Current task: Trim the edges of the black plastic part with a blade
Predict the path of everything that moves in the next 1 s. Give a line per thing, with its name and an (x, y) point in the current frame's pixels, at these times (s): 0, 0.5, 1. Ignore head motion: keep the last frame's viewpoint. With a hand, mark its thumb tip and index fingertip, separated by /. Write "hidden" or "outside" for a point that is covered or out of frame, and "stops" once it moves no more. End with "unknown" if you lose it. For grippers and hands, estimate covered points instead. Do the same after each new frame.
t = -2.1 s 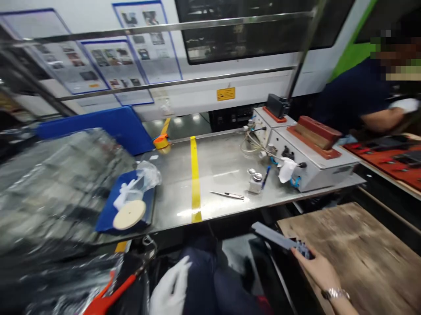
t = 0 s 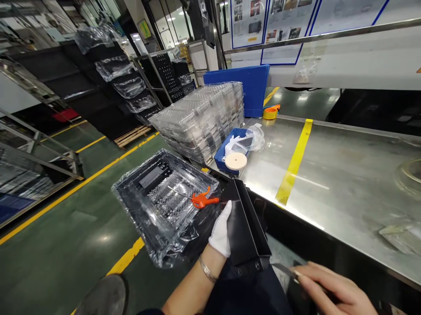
black plastic part: (245, 227) (236, 216) (238, 225)
slim metal utility knife: (293, 273) (292, 256) (292, 242)
left hand: (232, 203)/(246, 210) (219, 197)/(231, 198) (219, 200)/(231, 201)

